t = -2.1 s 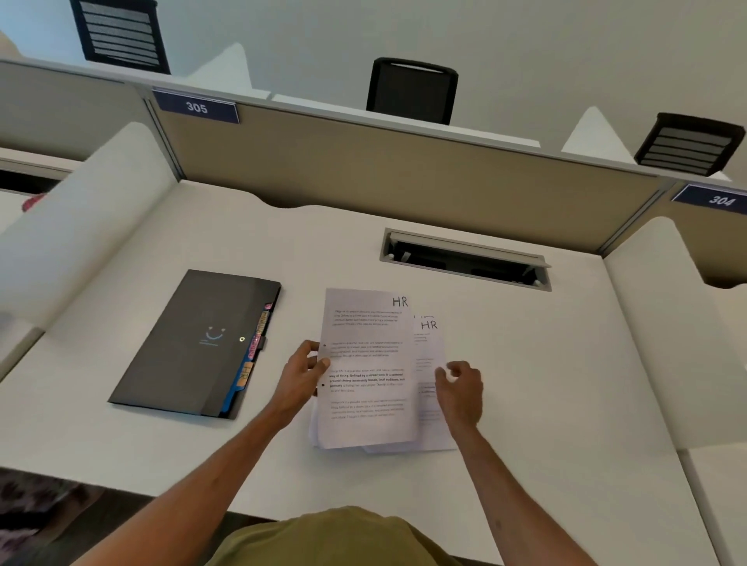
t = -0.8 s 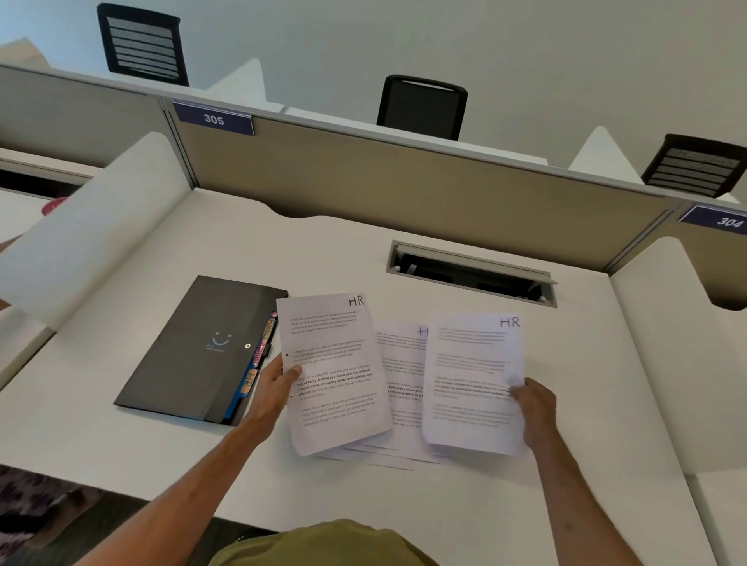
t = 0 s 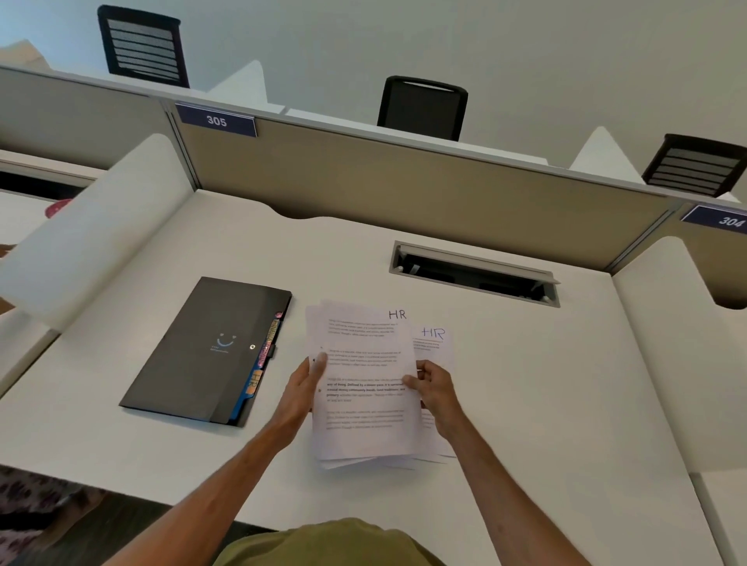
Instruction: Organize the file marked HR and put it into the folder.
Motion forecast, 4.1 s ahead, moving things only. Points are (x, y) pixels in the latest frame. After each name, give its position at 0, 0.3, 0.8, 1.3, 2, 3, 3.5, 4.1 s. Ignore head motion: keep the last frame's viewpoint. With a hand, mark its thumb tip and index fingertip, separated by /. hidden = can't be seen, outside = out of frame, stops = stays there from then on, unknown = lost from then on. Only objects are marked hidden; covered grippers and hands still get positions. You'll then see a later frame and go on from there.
stack of HR papers: (366, 380) (326, 380) (296, 374) (292, 367) (281, 367) (283, 367) (298, 378) (303, 372)
printed sheet with large blue HR: (435, 362) (402, 391) (381, 388) (374, 382) (247, 340) hidden hidden hidden
printed sheet marked HR: hidden hidden hidden hidden (420, 361) (401, 392) (418, 396) (443, 361)
left hand: (326, 361)/(336, 356) (292, 380)/(293, 359) (262, 379)/(263, 362) (259, 367)/(262, 353) (251, 365)/(261, 351) (256, 364)/(256, 348) (269, 374)/(267, 356) (274, 367)/(275, 348)
right hand: (405, 380)/(406, 373) (423, 381)/(433, 375) (424, 395)/(457, 388) (450, 390)/(459, 382) (385, 380)/(384, 377) (413, 393)/(441, 388) (429, 403)/(457, 399) (469, 388)/(471, 380)

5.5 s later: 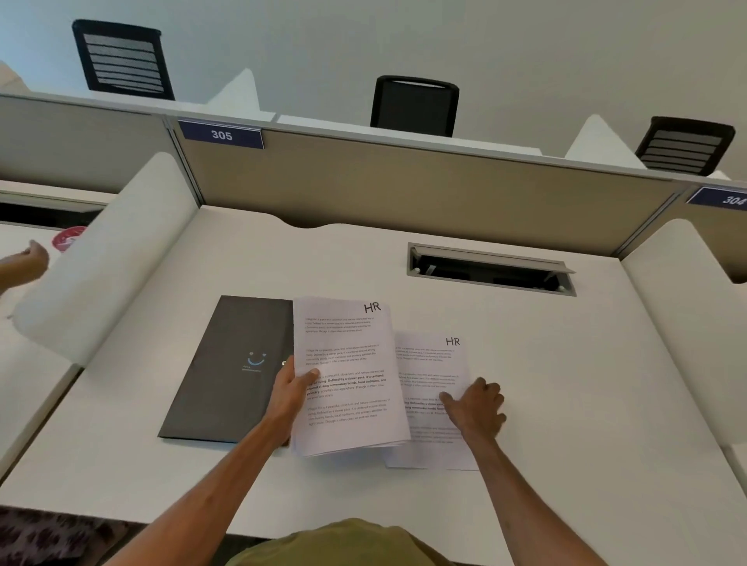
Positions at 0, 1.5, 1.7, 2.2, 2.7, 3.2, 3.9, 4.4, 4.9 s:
stack of HR papers: (348, 375) (351, 377) (346, 376) (375, 380) (384, 359) (395, 336) (401, 334) (400, 331) (378, 362)
printed sheet marked HR: (432, 399) (444, 363) (402, 373) hidden hidden hidden hidden hidden hidden
left hand: (317, 375)/(316, 357) (320, 377)/(319, 359) (331, 372)/(326, 355) (332, 359)/(345, 358) (344, 373)/(352, 352) (353, 345)/(355, 316) (362, 346)/(363, 320) (358, 341)/(360, 322) (342, 360)/(343, 351)
right hand: (442, 396)/(474, 391) (467, 379)/(464, 372) (438, 375)/(433, 367) (409, 371)/(412, 366) (420, 360)/(412, 351) (429, 344)/(432, 331) (431, 352)/(438, 327) (432, 355)/(430, 346) (420, 363)/(417, 364)

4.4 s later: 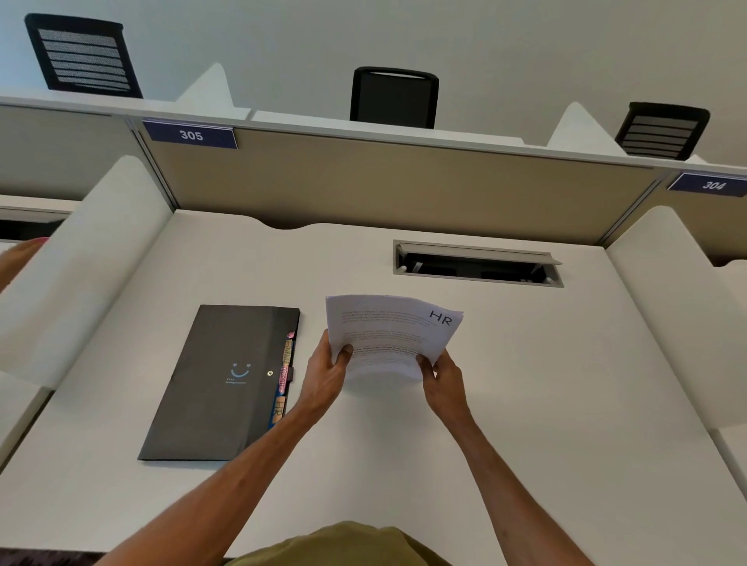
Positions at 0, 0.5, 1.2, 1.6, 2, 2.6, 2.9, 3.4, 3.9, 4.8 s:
stack of HR papers: (389, 335) (367, 368) (374, 379) stops
left hand: (345, 348)/(346, 327) (330, 368)/(331, 358) (273, 393)/(258, 371) (272, 398)/(267, 372) (259, 382)/(253, 365) (262, 402)/(249, 359) (253, 396)/(256, 359) (259, 410)/(238, 364) (251, 409)/(250, 369) (258, 414)/(242, 368)
right hand: (422, 357)/(420, 348) (410, 366)/(407, 367) (413, 382)/(409, 383) (412, 386)/(407, 388) (409, 384)/(405, 384) (407, 386)/(404, 387) stops

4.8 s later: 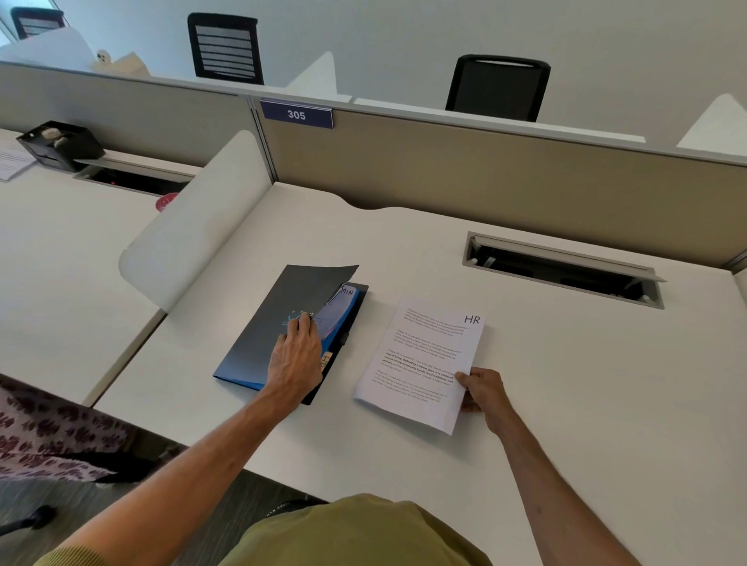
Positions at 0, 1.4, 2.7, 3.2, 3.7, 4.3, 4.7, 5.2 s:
dark grey folder with smiley logo: (292, 333) (292, 333) (296, 332) (311, 336) (314, 341) (315, 343) (349, 351) (428, 370)
stack of HR papers: (423, 366) (389, 347) (354, 338) hidden hidden hidden hidden hidden
left hand: (313, 366)/(307, 323) (302, 361)/(311, 322) (316, 359)/(328, 327) (332, 367)/(339, 329) (349, 386)/(356, 350) (301, 364)/(286, 335) (334, 380)/(320, 346) (404, 402)/(394, 365)
right hand: (458, 378)/(455, 379) (433, 356)/(429, 360) (370, 338)/(369, 348) (345, 339)/(343, 341) (383, 349)/(374, 346) (325, 366)/(335, 333) (363, 376)/(370, 340) (441, 397)/(446, 359)

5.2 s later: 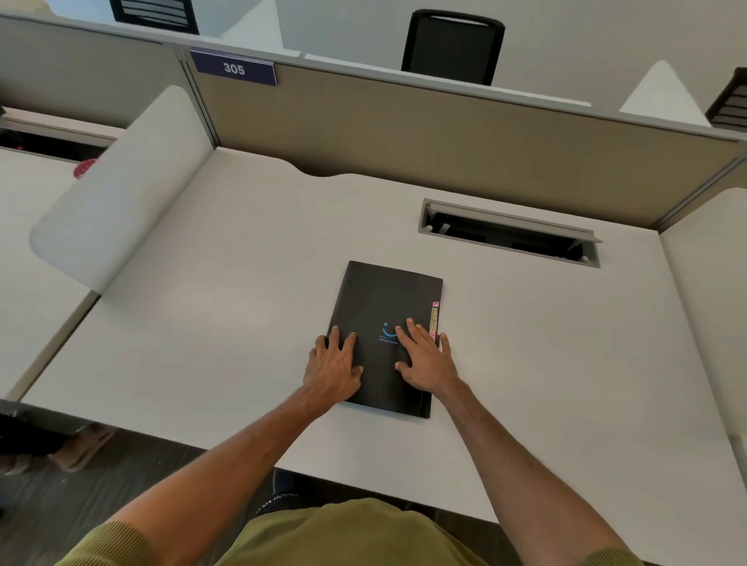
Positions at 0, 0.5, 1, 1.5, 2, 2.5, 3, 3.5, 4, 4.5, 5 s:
dark grey folder with smiley logo: (383, 336) (426, 341) stops
left hand: (361, 368)/(350, 334) (400, 368)/(391, 340) (406, 351)/(396, 313) (406, 354)/(395, 314) (405, 353)/(394, 314) (405, 353)/(394, 314) (411, 354)/(402, 315) (448, 371)/(449, 336) (450, 370)/(456, 336) (445, 357)/(456, 331) (443, 362)/(443, 330)
right hand: (397, 362)/(401, 325) (440, 366)/(442, 329) (494, 346)/(487, 331) (485, 351)/(478, 344) (483, 351)/(482, 349) (509, 350)/(497, 350) (494, 346)/(489, 336) (475, 352)/(468, 341) (471, 358)/(463, 342) (469, 358)/(463, 345) (470, 352)/(463, 342)

